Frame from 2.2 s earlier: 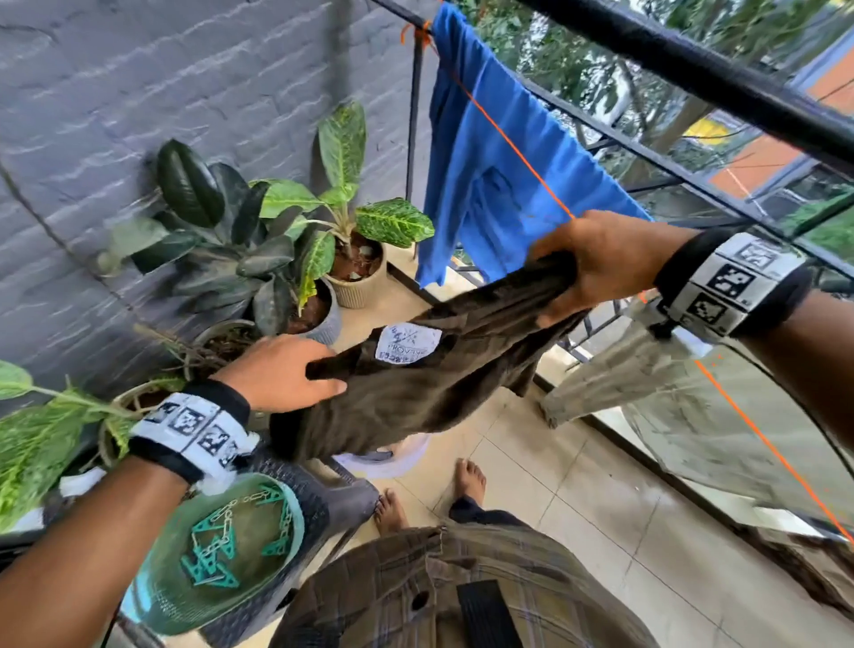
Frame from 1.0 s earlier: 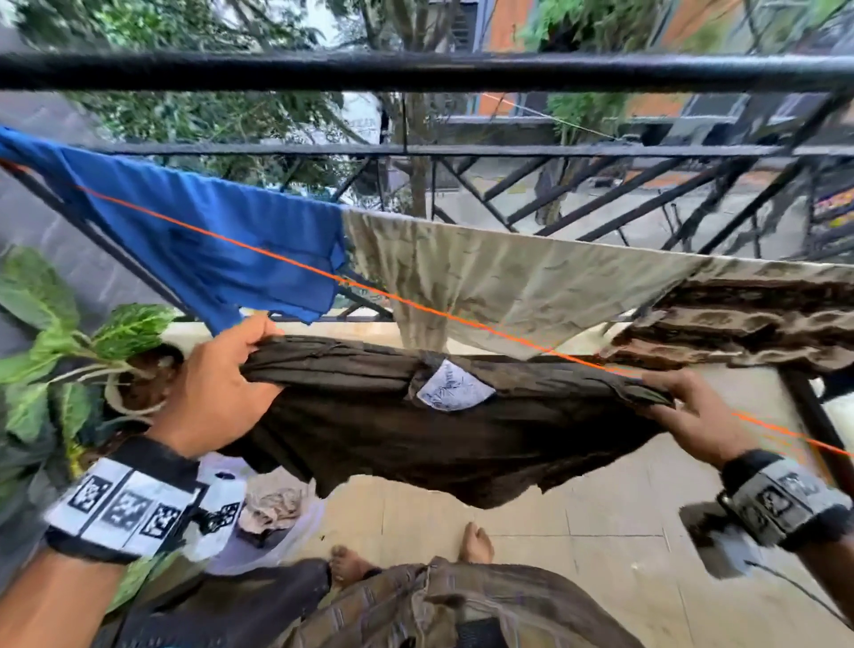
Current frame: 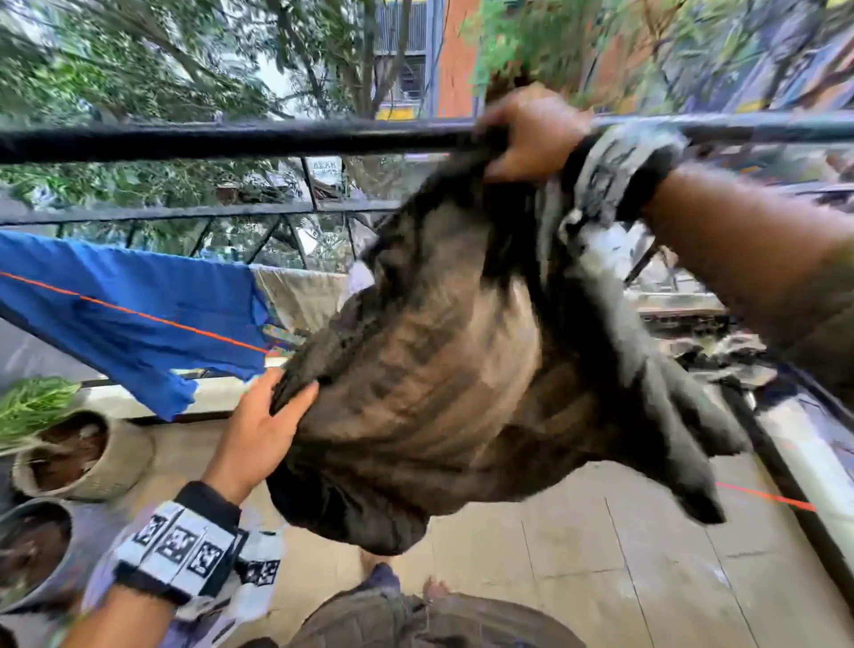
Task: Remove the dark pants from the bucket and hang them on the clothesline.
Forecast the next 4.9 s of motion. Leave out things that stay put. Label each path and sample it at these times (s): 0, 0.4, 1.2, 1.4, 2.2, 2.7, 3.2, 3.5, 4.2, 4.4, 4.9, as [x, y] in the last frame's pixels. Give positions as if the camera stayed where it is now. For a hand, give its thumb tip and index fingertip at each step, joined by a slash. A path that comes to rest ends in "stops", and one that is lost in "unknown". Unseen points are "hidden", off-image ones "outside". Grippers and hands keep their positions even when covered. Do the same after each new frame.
dark brown garment with white label: [467, 367] [439, 443] [443, 429] [466, 417] [533, 453] [491, 437] [474, 461] [476, 461] [519, 436] [522, 428] [524, 446]
left hand: [320, 386]/[318, 389] [312, 397]/[300, 397] [328, 382]/[318, 370] [354, 372]/[346, 358] [468, 435]/[484, 435] [465, 443]/[484, 440] [462, 446]/[479, 444] [461, 446]/[475, 446] [467, 429]/[478, 429] [466, 433]/[475, 433] [468, 434]/[467, 441]
right hand: [484, 176]/[484, 162] [438, 362]/[424, 348] [602, 470]/[606, 468] [636, 481]/[644, 480] [743, 462]/[767, 479] [741, 407]/[734, 414] [595, 515]/[594, 508] [625, 506]/[615, 511] [766, 420]/[772, 450] [769, 401]/[765, 441] [701, 386]/[703, 413]

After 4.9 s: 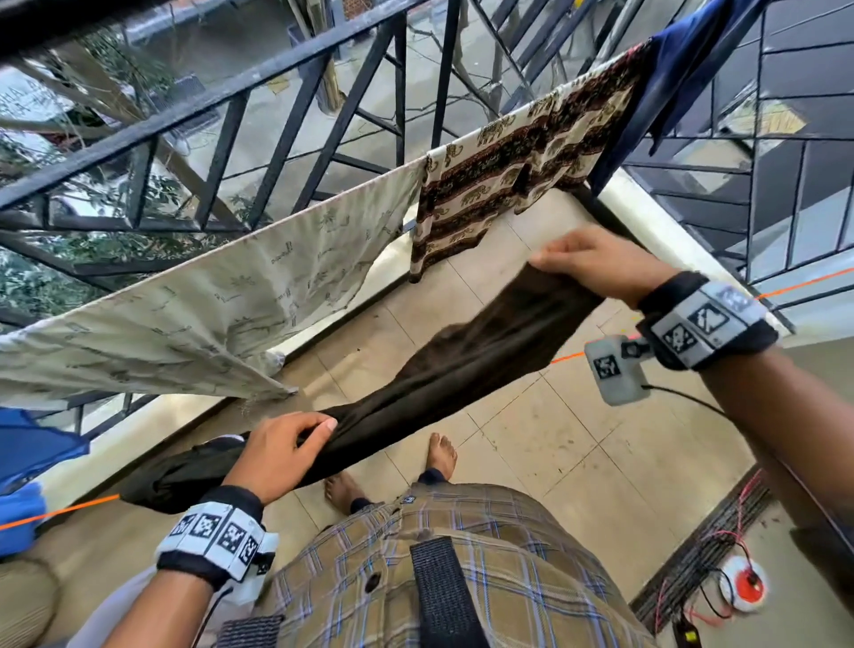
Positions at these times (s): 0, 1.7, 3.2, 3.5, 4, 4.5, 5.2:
dark brown garment with white label: [387, 412] [294, 416] [312, 399] [315, 426] [293, 434] [252, 475] [259, 443]
left hand: [330, 423]/[336, 425] [62, 573]/[54, 541] outside/[13, 516] [54, 471]/[65, 478] [34, 485]/[18, 504] outside [6, 540]/[20, 498]
right hand: [527, 257]/[539, 283] [565, 330]/[552, 326] [553, 325]/[538, 321] [551, 330]/[538, 321] [555, 353]/[538, 345] [547, 369]/[527, 369] [395, 414]/[394, 403]

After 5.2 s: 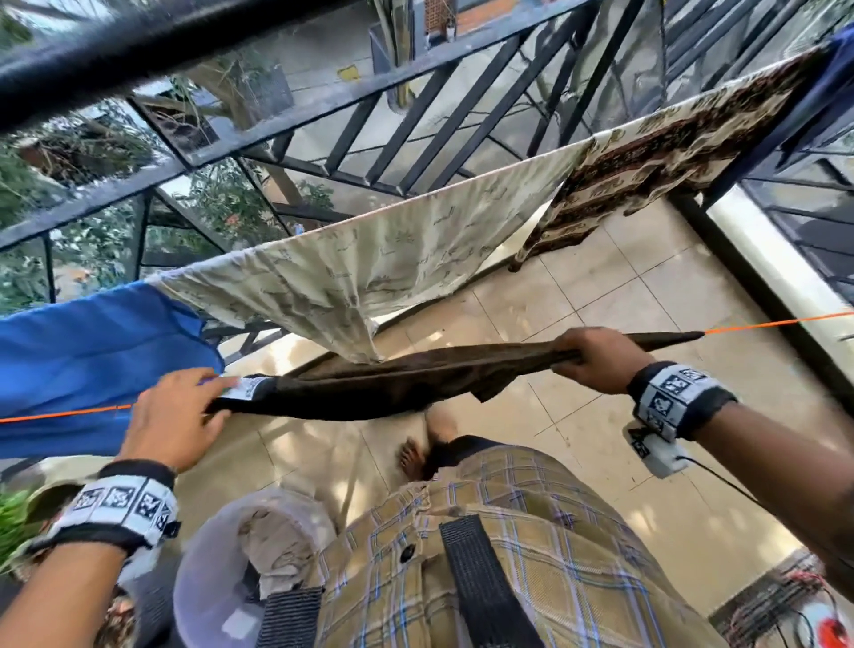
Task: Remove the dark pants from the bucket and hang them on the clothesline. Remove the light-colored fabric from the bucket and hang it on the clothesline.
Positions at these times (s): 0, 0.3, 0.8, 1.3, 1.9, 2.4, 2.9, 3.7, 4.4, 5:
dark brown garment with white label: [427, 377] [429, 389] [302, 415] [266, 413] [249, 406] [202, 431] [193, 427] [82, 438] [38, 429] [190, 340]
left hand: [216, 424]/[227, 391] [205, 417]/[220, 404] outside outside outside outside outside [117, 405]/[117, 413] [188, 526]/[189, 517] outside
right hand: [555, 369]/[551, 360] [534, 358]/[531, 359] [350, 387]/[349, 383] [154, 429]/[171, 410] [102, 429]/[122, 399] outside/[19, 429] [99, 418]/[122, 388] [236, 396]/[241, 390] [183, 436]/[199, 421] [226, 640]/[235, 626]

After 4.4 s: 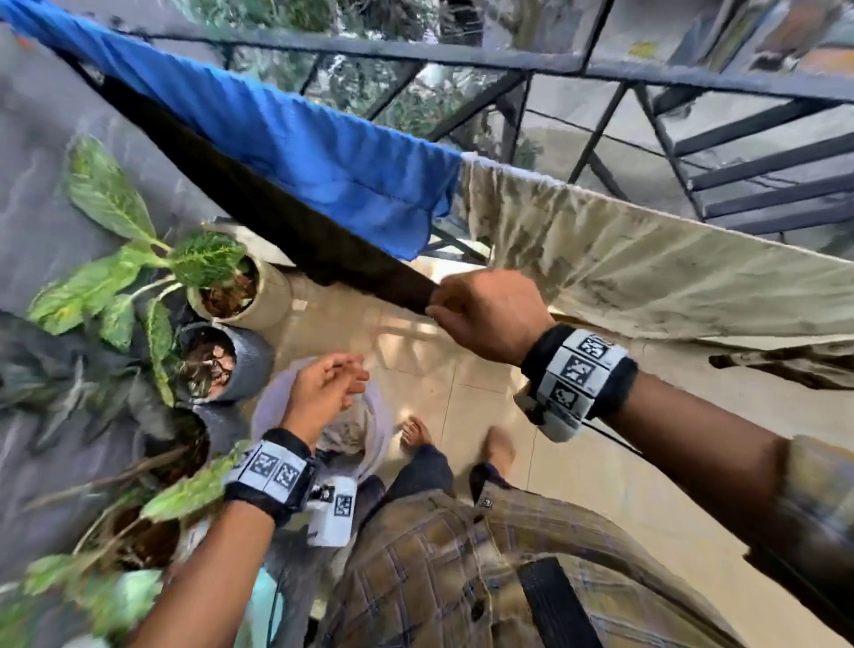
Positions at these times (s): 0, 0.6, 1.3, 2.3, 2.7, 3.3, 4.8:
dark brown garment with white label: [267, 207] [396, 215] stops
light beige fabric: [347, 430] [347, 430] [347, 430] [321, 434] [311, 446] [238, 468] [165, 459]
left hand: [352, 372]/[359, 366] [296, 530]/[294, 526] [327, 481]/[330, 477] [334, 484]/[306, 469] [302, 487]/[293, 463] [130, 502]/[126, 427] [26, 564]/[41, 552]
right hand: [427, 312]/[437, 307] [310, 468]/[318, 462] [332, 433]/[333, 423] [321, 445]/[318, 450] [296, 432]/[291, 443] [205, 444]/[148, 421] [11, 447]/[63, 436]

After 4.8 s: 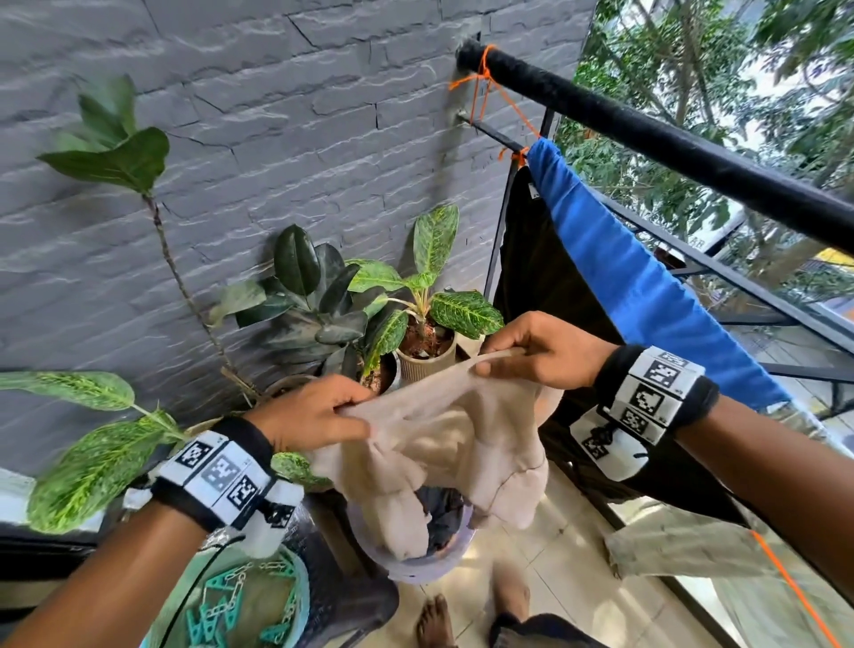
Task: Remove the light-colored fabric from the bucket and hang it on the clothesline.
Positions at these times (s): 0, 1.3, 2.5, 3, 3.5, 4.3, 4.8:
light beige fabric: [440, 434] [520, 525] outside outside hidden outside outside
left hand: [387, 435]/[378, 432] [451, 493]/[432, 483] outside outside outside [678, 580]/[686, 559] [692, 553]/[688, 548]
right hand: [471, 363]/[481, 378] [616, 574]/[632, 570] outside outside unknown

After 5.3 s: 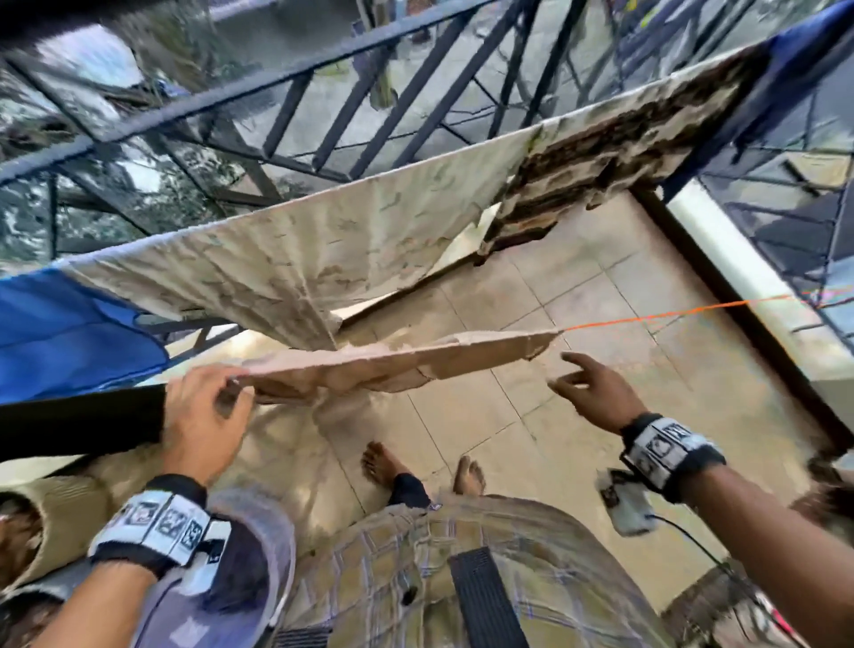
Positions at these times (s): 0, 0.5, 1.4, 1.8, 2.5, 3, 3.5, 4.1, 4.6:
light beige fabric: [380, 367] [404, 374] [393, 368] [391, 369] [447, 374] [407, 369] [413, 367] [413, 379] [388, 369]
left hand: [250, 391]/[248, 379] [381, 365]/[384, 353] [365, 366]/[369, 359] [361, 360]/[365, 356] [356, 369]/[369, 367] [359, 374]/[369, 360] [358, 372]/[370, 364] [339, 427]/[337, 400] [213, 402]/[216, 377]
right hand: [545, 384]/[555, 360] [557, 347]/[544, 350] [570, 279]/[580, 284] [555, 346]/[566, 341] [640, 269]/[657, 280] [615, 290]/[632, 303] [591, 339]/[590, 348] [630, 361]/[636, 373] [564, 336]/[559, 336]

